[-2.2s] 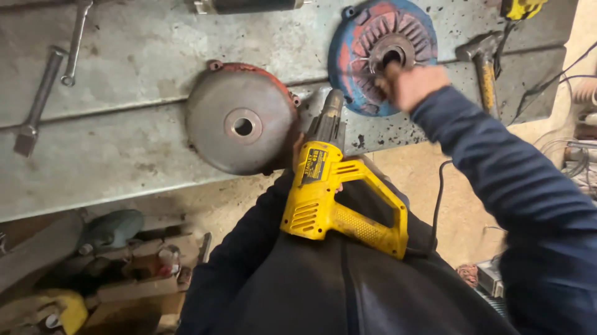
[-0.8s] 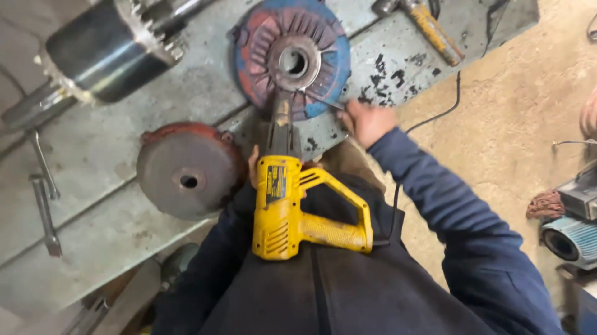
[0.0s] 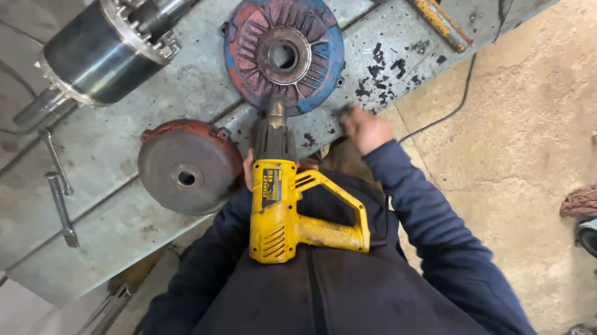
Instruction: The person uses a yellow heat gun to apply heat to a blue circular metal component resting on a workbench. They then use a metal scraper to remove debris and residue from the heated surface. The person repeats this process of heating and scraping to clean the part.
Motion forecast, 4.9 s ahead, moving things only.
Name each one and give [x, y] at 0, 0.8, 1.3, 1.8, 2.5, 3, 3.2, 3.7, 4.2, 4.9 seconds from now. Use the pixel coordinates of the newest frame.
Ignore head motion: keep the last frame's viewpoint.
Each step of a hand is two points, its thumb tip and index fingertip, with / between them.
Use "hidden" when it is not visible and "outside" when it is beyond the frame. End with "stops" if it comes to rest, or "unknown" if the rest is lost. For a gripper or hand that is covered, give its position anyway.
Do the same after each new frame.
yellow heat gun: [276, 203] [283, 198] [305, 189] [342, 183] [289, 191] [277, 197] [296, 190] [346, 203] [349, 198] [335, 202]
knife-like metal scraper: [343, 114] [360, 70] [378, 42] [389, 53] [351, 48] [347, 38] [347, 35] [355, 37] [351, 47] [433, 195]
left hand: [247, 148]/[290, 152] [257, 149]/[299, 150] [257, 141]/[305, 134] [283, 143]/[338, 131] [245, 140]/[300, 138] [230, 146]/[277, 137] [245, 139]/[298, 135] [283, 173]/[319, 138] [288, 176]/[330, 153] [304, 155]/[349, 169]
right hand: [346, 117]/[353, 116] [365, 82]/[378, 90] [387, 50]/[397, 55] [402, 75]/[394, 56] [353, 61]/[353, 34] [350, 46]/[352, 24] [354, 53]/[352, 27] [370, 57]/[357, 31] [355, 72]/[355, 62] [421, 204]/[419, 192]

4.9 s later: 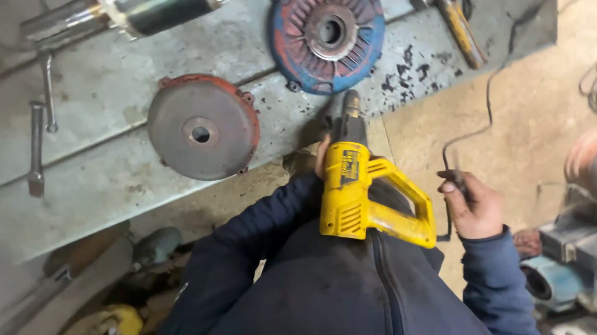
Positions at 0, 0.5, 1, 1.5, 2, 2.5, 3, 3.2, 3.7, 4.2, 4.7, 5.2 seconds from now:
yellow heat gun: [348, 184] [343, 193] [360, 193] [384, 178] [428, 153] [450, 143] [461, 140] [454, 144] [433, 138] [422, 155] [416, 149] [437, 138]
knife-like metal scraper: [458, 177] [422, 187] [447, 108] hidden hidden hidden [426, 60] [419, 51] [427, 53] [478, 103] [462, 94] [455, 74]
left hand: [325, 133]/[367, 153] [315, 147]/[359, 163] [332, 151]/[374, 162] [345, 145]/[383, 142] [377, 145]/[406, 123] [395, 150]/[421, 121] [407, 126]/[420, 100] [400, 127]/[420, 103] [385, 122]/[410, 104] [377, 126]/[417, 114] [386, 119]/[410, 115] [401, 117]/[424, 107]
right hand: [446, 184]/[444, 175] [423, 199]/[422, 190] [449, 120]/[452, 109] [378, 86]/[374, 77] [375, 42]/[377, 36] [413, 42]/[403, 44] [449, 54]/[436, 46] [448, 46]/[430, 42] [452, 50]/[437, 43] [475, 114]/[475, 105] [470, 125]/[470, 113] [481, 85]/[484, 78]

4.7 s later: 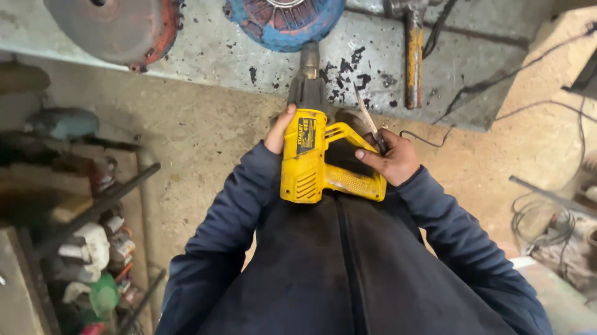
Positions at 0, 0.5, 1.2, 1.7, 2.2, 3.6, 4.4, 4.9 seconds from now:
yellow heat gun: [306, 151] [330, 152] [333, 151] [326, 151] [321, 151] [308, 154] [296, 153] [284, 159]
knife-like metal scraper: [369, 123] [375, 100] [355, 44] [341, 47] [343, 50] [306, 48] [302, 48] [299, 45]
left hand: [290, 104]/[321, 117] [308, 112]/[338, 118] [311, 114]/[340, 115] [304, 113]/[334, 117] [302, 112]/[329, 115] [292, 112]/[323, 121] [280, 112]/[311, 122] [265, 121]/[293, 127]
right hand: [359, 155]/[368, 145] [387, 123]/[396, 120] [376, 53]/[377, 36] [364, 58]/[363, 40] [360, 64]/[360, 50] [326, 55]/[320, 42] [327, 58]/[316, 47] [320, 53]/[318, 46]

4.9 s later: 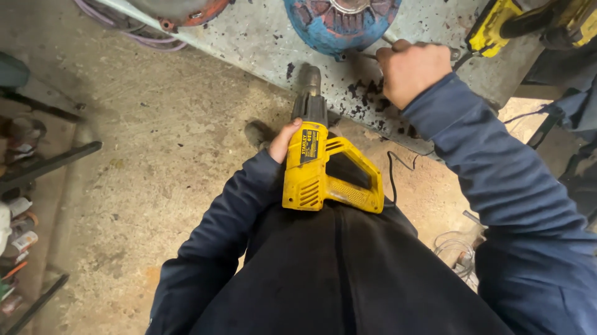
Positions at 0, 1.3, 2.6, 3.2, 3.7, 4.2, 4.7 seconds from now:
yellow heat gun: [308, 161] [280, 175] [301, 215] [304, 221] [306, 178] [294, 160] [304, 162]
knife-like metal scraper: [369, 56] [357, 94] [368, 158] [369, 159] [373, 111] [371, 79] [371, 70]
left hand: [298, 120]/[323, 132] [274, 131]/[300, 147] [305, 174]/[317, 186] [303, 184]/[317, 189] [311, 137]/[326, 156] [298, 117]/[317, 137] [303, 118]/[325, 135]
right hand: [389, 68]/[387, 62] [359, 113]/[367, 111] [364, 170]/[367, 166] [368, 170]/[360, 168] [381, 136]/[386, 120] [382, 94]/[387, 82] [385, 80]/[388, 73]

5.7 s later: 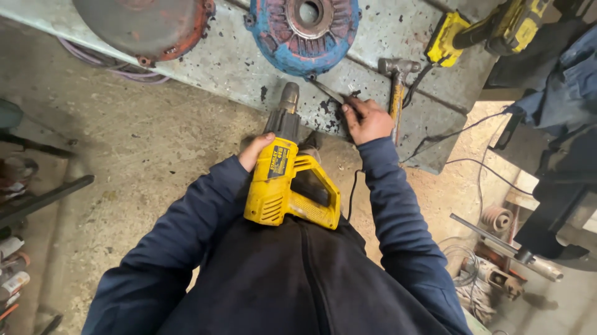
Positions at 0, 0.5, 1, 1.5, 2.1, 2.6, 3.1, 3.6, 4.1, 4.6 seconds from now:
yellow heat gun: [274, 177] [269, 178] [262, 181] [254, 180] [264, 181] [263, 184] [258, 183] [261, 181] stops
knife-like metal scraper: [334, 96] [328, 99] [329, 97] [337, 92] [340, 97] [340, 92] [342, 93] [337, 88] [335, 87] [330, 83]
left hand: [271, 134]/[294, 151] [268, 134]/[290, 151] [262, 136]/[283, 157] [248, 138]/[273, 154] [259, 137]/[282, 152] [262, 139]/[284, 158] [254, 139]/[278, 155] [257, 138]/[281, 155] [259, 138]/[283, 154] [264, 137]/[286, 154]
right hand: [345, 105]/[348, 98] [337, 113]/[342, 107] [340, 109]/[345, 104] [348, 106]/[350, 97] [345, 111]/[351, 105] [352, 106]/[357, 96] [351, 107]/[355, 98] [348, 99]/[349, 91] [346, 100]/[344, 91] [344, 91]/[342, 90]

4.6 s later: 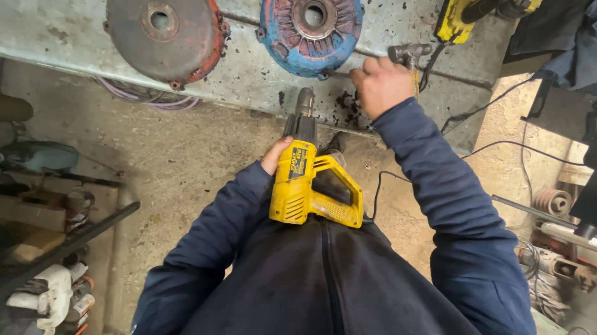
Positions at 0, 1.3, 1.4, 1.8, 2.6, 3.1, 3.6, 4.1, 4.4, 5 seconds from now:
right hand: [359, 81]/[357, 80] [350, 87]/[361, 83] [350, 85]/[362, 80] [356, 88]/[362, 82] [359, 78]/[367, 69] [360, 76]/[371, 68] [355, 83]/[364, 75] stops

